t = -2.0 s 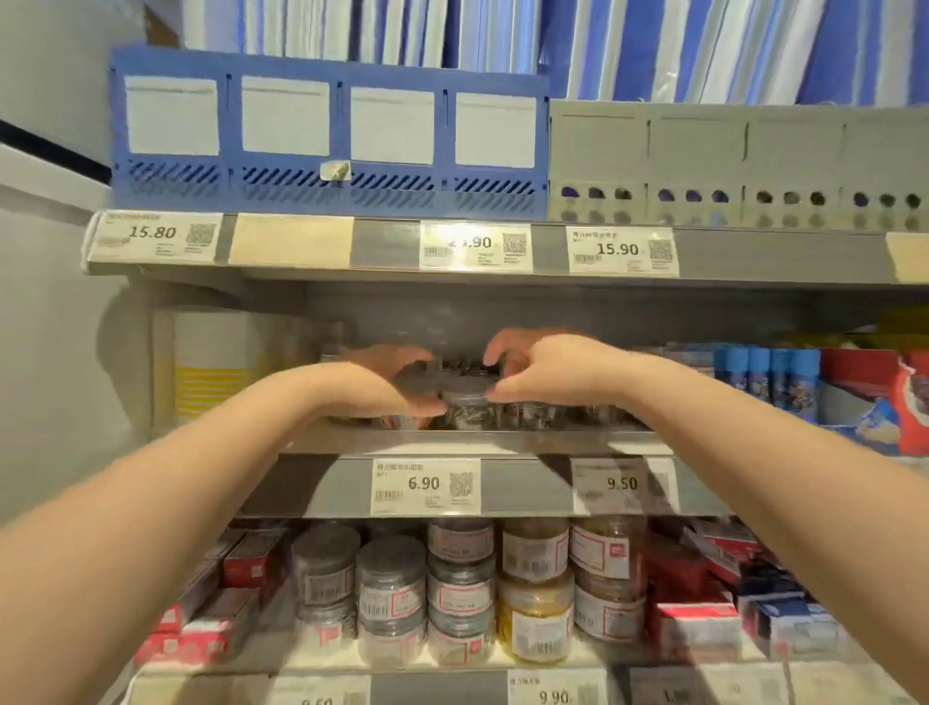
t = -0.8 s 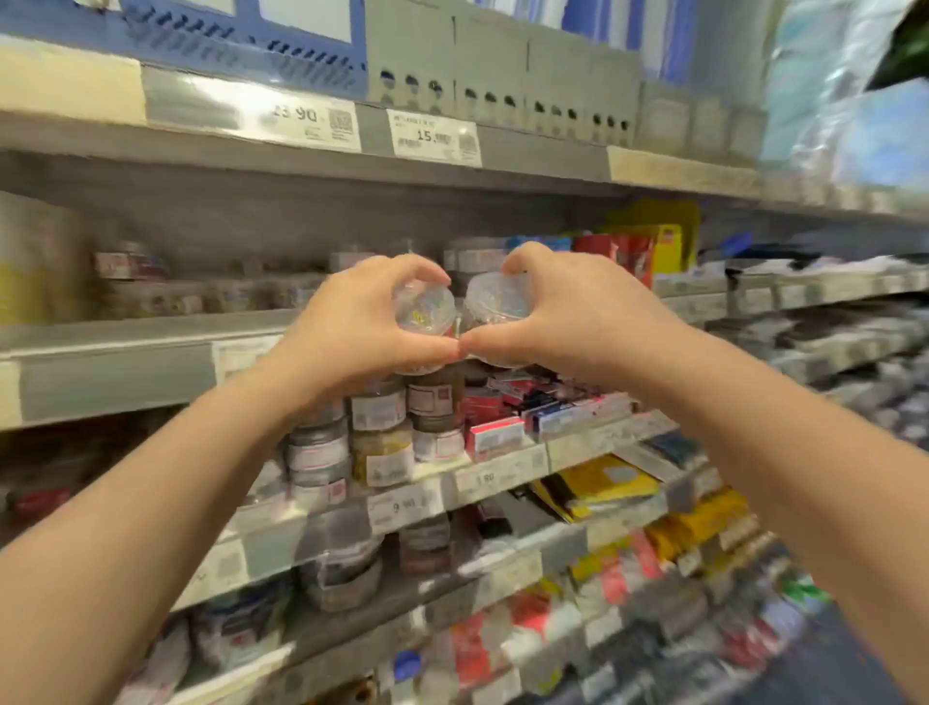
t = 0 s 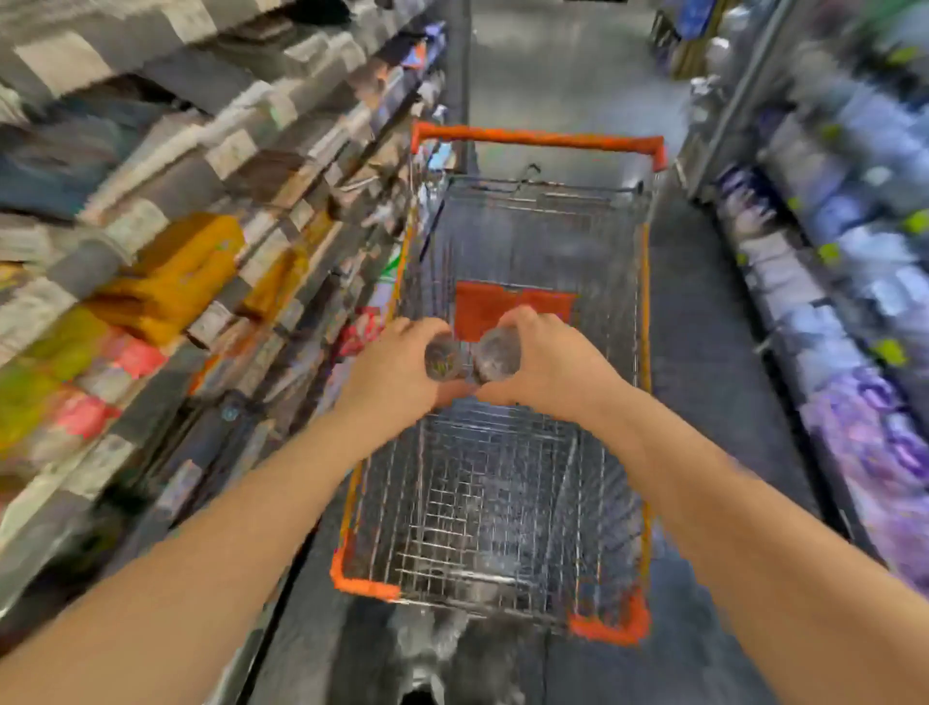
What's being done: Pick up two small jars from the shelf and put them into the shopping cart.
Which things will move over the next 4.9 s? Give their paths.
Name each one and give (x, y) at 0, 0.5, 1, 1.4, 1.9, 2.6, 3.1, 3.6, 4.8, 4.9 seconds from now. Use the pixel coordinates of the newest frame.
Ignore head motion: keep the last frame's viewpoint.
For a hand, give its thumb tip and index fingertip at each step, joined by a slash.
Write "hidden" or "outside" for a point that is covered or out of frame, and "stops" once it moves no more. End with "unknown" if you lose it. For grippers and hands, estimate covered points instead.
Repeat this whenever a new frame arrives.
small clear jar of colored clips: (446, 358) (484, 495) (468, 510) (455, 522) stops
small clear jar of silver clips: (496, 355) (520, 501) (520, 517) (521, 529) stops
small clear jar of metal pins: hidden hidden hidden hidden hidden hidden hidden hidden (40, 495) (326, 410)
small clear jar of metal pins: hidden hidden hidden hidden hidden hidden hidden hidden (209, 396) (440, 369)
left hand: (477, 391)/(447, 329) (490, 507)/(476, 482) (479, 532)/(470, 495) (476, 426)/(470, 428) outside unknown
right hand: (467, 397)/(498, 326) (514, 504)/(537, 489) (496, 514)/(523, 494) (494, 436)/(502, 450) outside/(34, 444) unknown

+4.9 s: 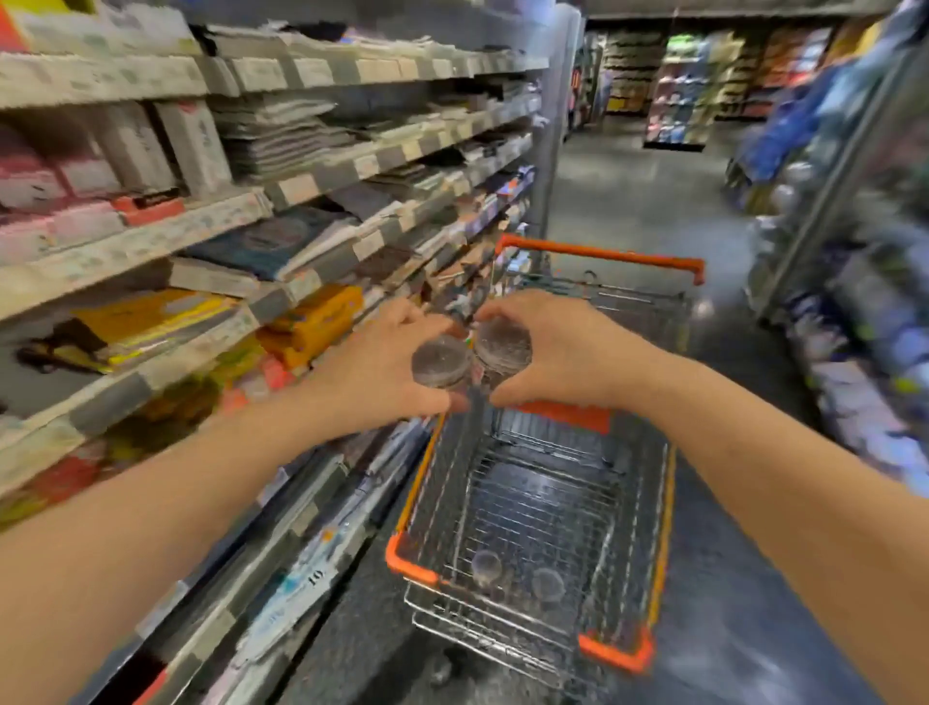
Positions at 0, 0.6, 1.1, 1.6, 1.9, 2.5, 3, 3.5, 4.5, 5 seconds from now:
small clear jar of metal pins: (441, 363) (527, 473) (525, 525) (519, 539) stops
small clear jar of metal pins: (502, 347) (566, 491) (559, 545) (557, 560) stops
left hand: (473, 407)/(459, 321) (539, 497)/(534, 461) (528, 542)/(529, 513) (532, 549)/(526, 523) (534, 493)/(533, 496) (484, 348)/(470, 375) outside unknown
right hand: (484, 394)/(469, 312) (552, 499)/(567, 477) (555, 551)/(568, 531) (539, 558)/(565, 538) (563, 513)/(568, 512) (498, 360)/(502, 379) outside outside unknown

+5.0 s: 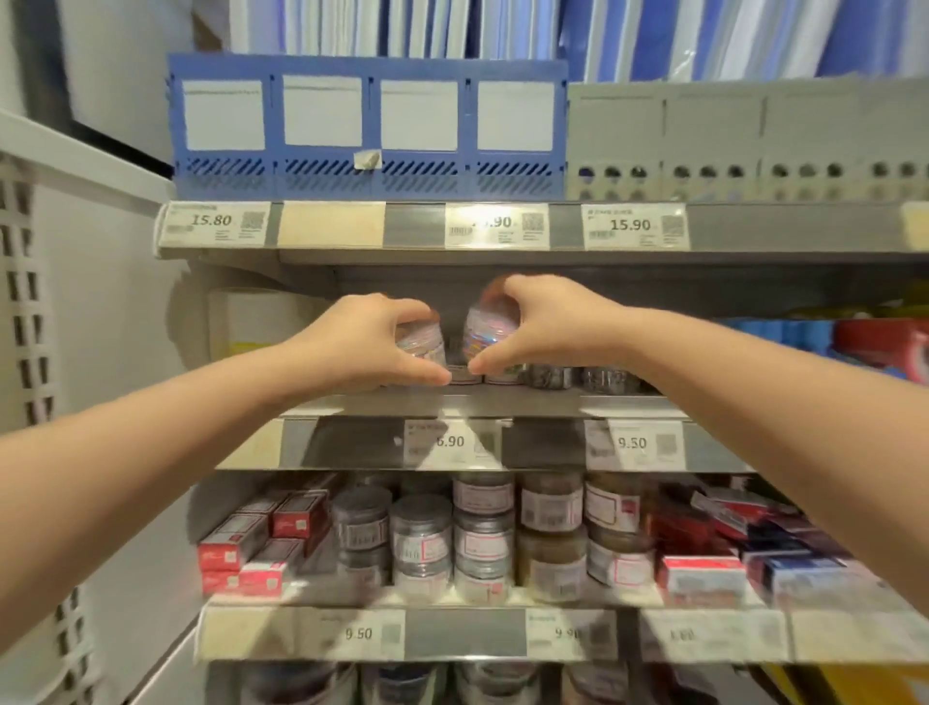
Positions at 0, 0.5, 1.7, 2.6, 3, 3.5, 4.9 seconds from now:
small clear jar of colored pins: (420, 345) (861, 615) hidden hidden hidden hidden hidden
small clear jar of pink and blue clips: (491, 331) outside hidden hidden hidden hidden hidden
left hand: (454, 375)/(443, 307) outside unknown
right hand: (463, 365)/(478, 310) outside unknown

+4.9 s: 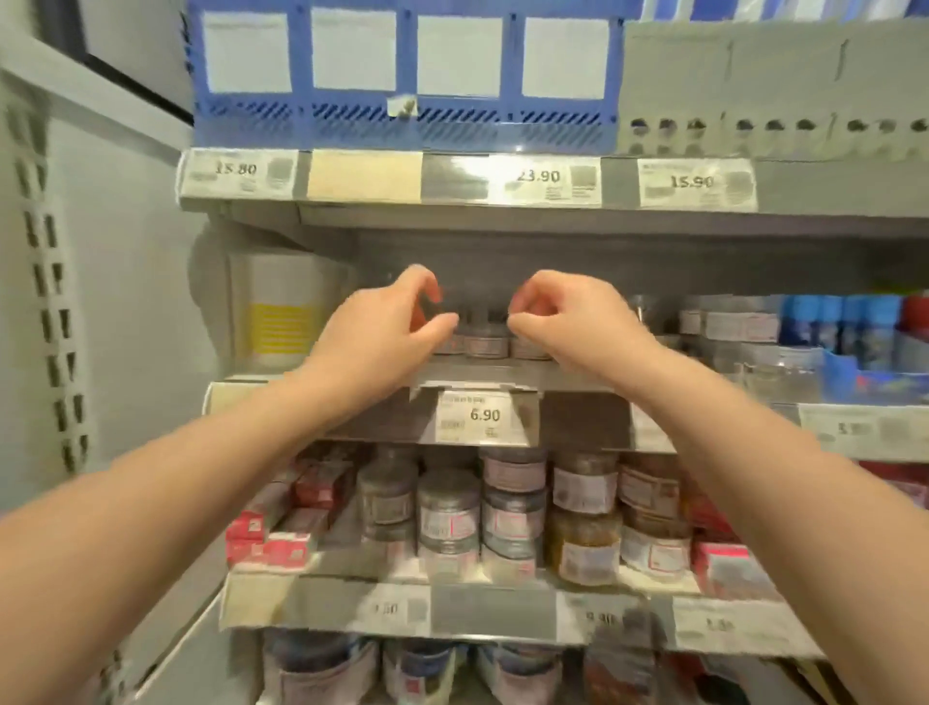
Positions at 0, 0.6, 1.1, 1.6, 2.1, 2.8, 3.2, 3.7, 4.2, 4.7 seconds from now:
small clear jar of colored clips: hidden (407, 307) (409, 302) (407, 287) (458, 303) hidden hidden hidden hidden hidden
small clear jar with white label: hidden (447, 336) (445, 337) (442, 314) (514, 313) hidden hidden hidden hidden hidden
left hand: (458, 309)/(437, 303) (429, 328)/(427, 267) (429, 314)/(422, 280) (430, 305)/(426, 268) (498, 327)/(487, 274) unknown
right hand: (509, 316)/(504, 316) (449, 329)/(433, 287) (418, 352)/(416, 315) (430, 334)/(412, 291) (492, 338)/(482, 291) unknown

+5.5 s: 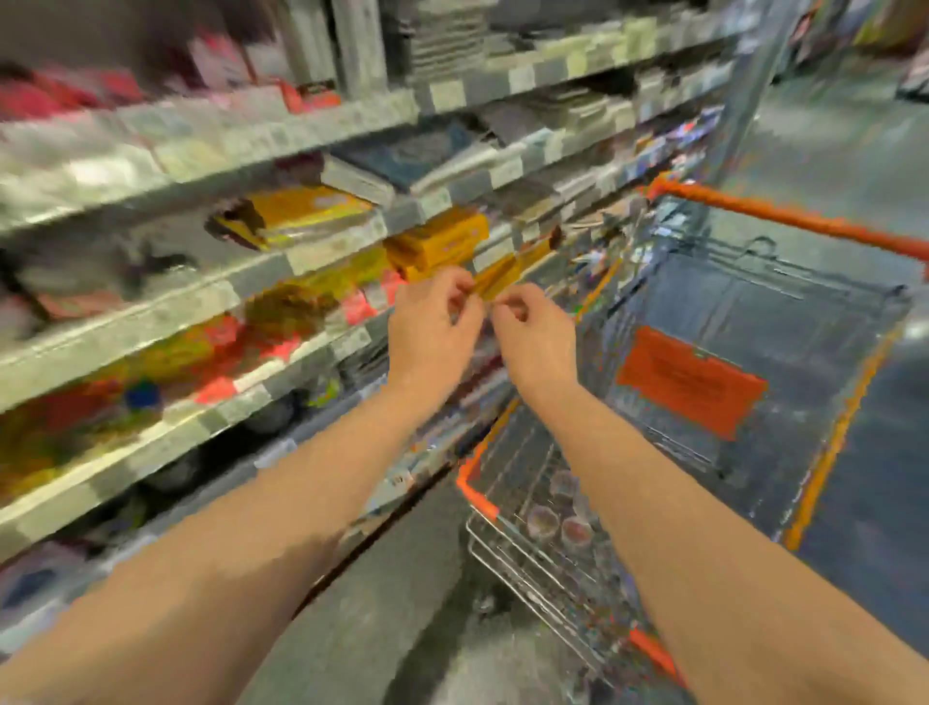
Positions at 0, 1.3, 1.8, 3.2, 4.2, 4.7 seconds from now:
small clear jar of multicolored paper clips: outside outside outside outside (568, 257) (650, 371)
clear labeled jar of colored clips: hidden hidden outside outside (692, 297) (705, 420)
left hand: (471, 294)/(470, 287) outside outside outside (603, 286)/(603, 227) (660, 392)/(659, 362)
right hand: (496, 306)/(491, 304) outside outside outside (632, 311)/(689, 237) (673, 422)/(703, 410)

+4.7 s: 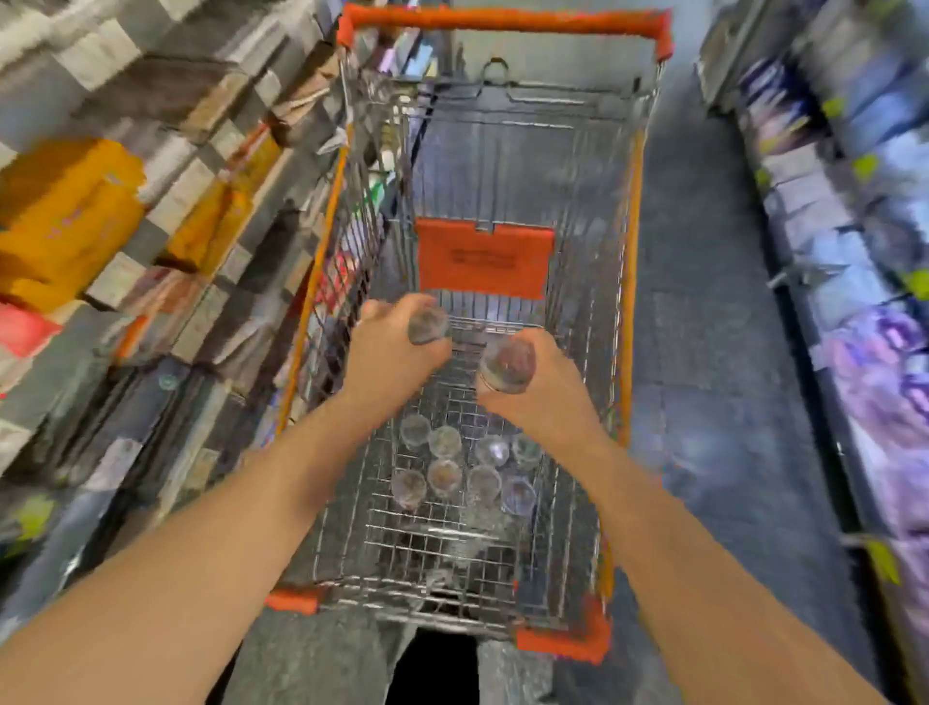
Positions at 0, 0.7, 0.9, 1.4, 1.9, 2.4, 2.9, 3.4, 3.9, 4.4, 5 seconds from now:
small clear jar of multicolored paper clips: (425, 323) (455, 402) (460, 421) hidden hidden hidden hidden hidden hidden hidden hidden
clear labeled jar of colored clips: (507, 363) (489, 402) (483, 423) (488, 387) hidden hidden hidden hidden hidden hidden hidden
left hand: (448, 344)/(434, 301) (461, 414)/(460, 392) (464, 428)/(466, 403) (467, 376)/(467, 373) (387, 344)/(405, 349) unknown
right hand: (474, 385)/(502, 349) (476, 412)/(495, 394) (479, 433)/(491, 413) (483, 386)/(486, 375) (411, 345)/(404, 348) unknown

